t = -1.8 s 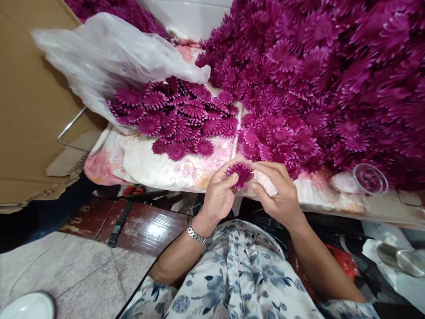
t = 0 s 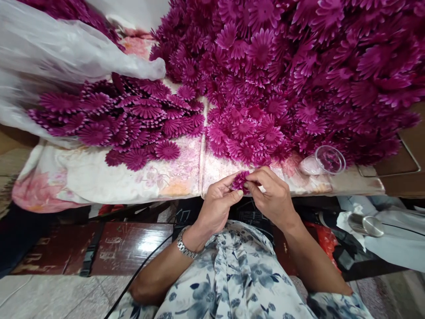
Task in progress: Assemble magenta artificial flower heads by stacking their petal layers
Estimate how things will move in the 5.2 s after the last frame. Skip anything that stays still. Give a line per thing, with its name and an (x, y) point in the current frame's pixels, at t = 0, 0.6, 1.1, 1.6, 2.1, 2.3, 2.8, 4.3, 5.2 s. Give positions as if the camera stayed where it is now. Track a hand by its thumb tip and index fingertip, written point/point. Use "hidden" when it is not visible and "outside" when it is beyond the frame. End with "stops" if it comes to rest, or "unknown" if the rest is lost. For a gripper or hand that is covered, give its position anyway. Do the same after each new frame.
stack of magenta petal layers: (241, 182) (238, 181) (228, 181) (232, 174) (233, 173) (230, 166) (228, 171) (226, 169) (225, 168)
left hand: (250, 190)/(248, 172) (239, 183)/(240, 171) (232, 179)/(227, 172) (236, 168)/(232, 164) (237, 167)/(233, 163) (232, 165)/(231, 160) (231, 164)/(226, 162) (225, 164)/(222, 165) (227, 166)/(222, 159)
right hand: (250, 181)/(245, 184) (250, 177)/(246, 177) (259, 173)/(258, 175) (289, 130)/(288, 119) (252, 159)/(251, 163) (240, 168)/(240, 165) (285, 122)/(286, 110) (281, 124)/(285, 113) (283, 126)/(279, 126)

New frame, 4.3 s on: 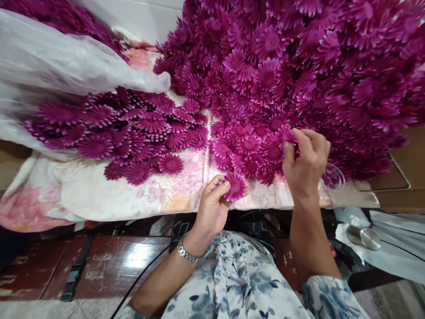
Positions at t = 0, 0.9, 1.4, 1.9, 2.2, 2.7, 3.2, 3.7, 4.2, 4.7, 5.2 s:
stack of magenta petal layers: (234, 186) (233, 185) (240, 185) (234, 181) (234, 184) (233, 184) (234, 190) (233, 189) (227, 192) (220, 188) (231, 183)
magenta petal layer: hidden hidden hidden hidden hidden hidden hidden (243, 183) (240, 189) (256, 177) hidden
left hand: (233, 182)/(229, 182) (236, 184)/(229, 176) (242, 184)/(236, 176) (238, 182)/(235, 173) (240, 189)/(236, 176) (239, 185)/(234, 176) (236, 187)/(231, 180) (233, 186)/(231, 180) (227, 187)/(228, 182) (220, 183)/(218, 178) (235, 184)/(228, 177)
right hand: (286, 143)/(289, 132) (289, 146)/(285, 145) (281, 149)/(275, 137) (238, 186)/(239, 182) (240, 183)/(240, 184) (243, 180)/(242, 182) (243, 185)/(242, 187) (248, 184)/(245, 189) (248, 186)/(244, 188) (267, 177)/(264, 178) (259, 167)/(254, 159)

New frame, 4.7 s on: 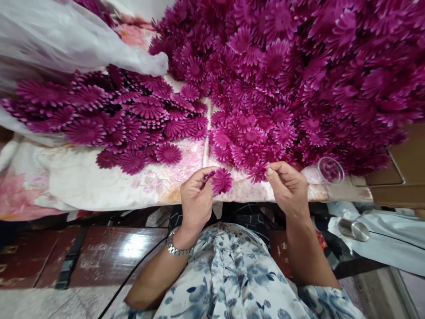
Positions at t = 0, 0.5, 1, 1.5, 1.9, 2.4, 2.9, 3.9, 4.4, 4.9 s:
stack of magenta petal layers: (220, 181) (232, 175) (235, 177) (234, 178) (236, 180) (234, 181) (238, 183) (234, 191) (227, 181) (235, 189)
magenta petal layer: hidden hidden hidden hidden hidden hidden hidden (253, 176) (256, 178) (252, 195)
left hand: (221, 175)/(218, 171) (236, 177)/(229, 170) (237, 175)/(230, 171) (241, 181)/(237, 173) (236, 180)/(231, 174) (240, 182)/(236, 174) (239, 180)/(235, 175) (230, 184)/(228, 176) (228, 181)/(234, 176) (245, 192)/(246, 196)
right hand: (269, 170)/(265, 172) (261, 160)/(257, 151) (286, 145)/(284, 138) (238, 176)/(239, 182) (278, 153)/(272, 155) (235, 180)/(237, 184) (248, 172)/(244, 179) (259, 173)/(258, 179) (258, 176)/(262, 184) (245, 193)/(254, 197)

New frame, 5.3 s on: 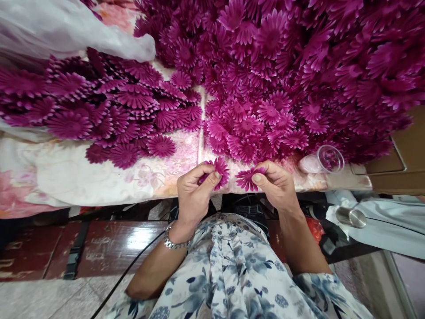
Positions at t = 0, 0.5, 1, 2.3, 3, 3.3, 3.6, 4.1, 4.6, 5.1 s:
stack of magenta petal layers: (216, 174) (223, 175) (223, 176) (220, 176) (222, 175) (224, 175) (230, 174) (232, 184) (235, 188) (233, 185)
magenta petal layer: (249, 179) (248, 179) (246, 177) (253, 183) (251, 155) (282, 139) hidden hidden hidden hidden
left hand: (220, 173)/(216, 176) (227, 177)/(226, 180) (228, 177)/(227, 180) (224, 177)/(223, 182) (228, 177)/(233, 173) (225, 177)/(234, 173) (236, 176)/(241, 167) (239, 180)/(236, 186) (231, 178)/(236, 184) (242, 185)/(237, 188)
right hand: (254, 174)/(256, 179) (248, 177)/(254, 183) (245, 179)/(243, 180) (253, 185)/(251, 187) (266, 155)/(262, 151) (293, 139)/(302, 117) (258, 171)/(259, 157) (241, 180)/(243, 182) (246, 174)/(252, 189) (244, 175)/(252, 192)

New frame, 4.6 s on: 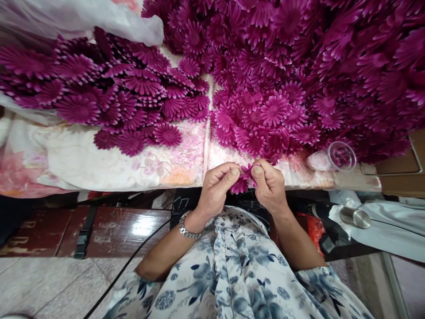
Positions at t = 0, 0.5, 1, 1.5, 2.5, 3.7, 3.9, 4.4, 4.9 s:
stack of magenta petal layers: (241, 180) (239, 177) (239, 181) (243, 183) (225, 166) (232, 166) stops
left hand: (239, 169)/(242, 176) (249, 178)/(243, 180) (246, 178)/(240, 184) (250, 183)/(245, 189) (233, 167)/(224, 148) (240, 167)/(232, 160) stops
right hand: (254, 167)/(258, 182) (252, 168)/(259, 185) (250, 177)/(248, 167) (260, 171)/(256, 174) (301, 125)/(320, 99) (296, 106)/(293, 112) (317, 94)/(312, 102) (296, 126)/(293, 130) (261, 163)/(258, 160)

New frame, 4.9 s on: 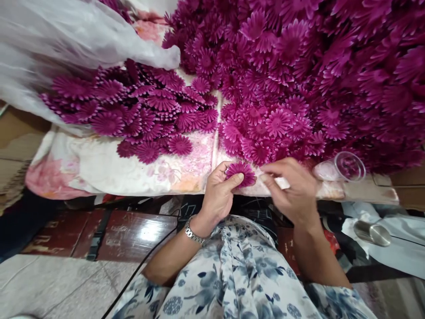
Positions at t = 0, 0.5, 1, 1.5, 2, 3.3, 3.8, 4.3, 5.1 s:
stack of magenta petal layers: (240, 175) (242, 176) (242, 178) (245, 183) (240, 179) (252, 178) (241, 182) stops
left hand: (248, 174)/(238, 169) (246, 180)/(246, 177) (250, 184)/(250, 178) (248, 181)/(246, 184) (243, 175)/(239, 178) (255, 176)/(251, 174) (247, 180)/(246, 179) (247, 176)/(245, 175) (250, 181)/(245, 179)
right hand: (266, 172)/(264, 169) (242, 180)/(248, 180) (248, 177)/(248, 181) (257, 176)/(251, 180) (302, 149)/(294, 147) (332, 182)/(340, 183) (247, 181)/(247, 180) (325, 125)/(319, 112) (249, 178)/(247, 177)

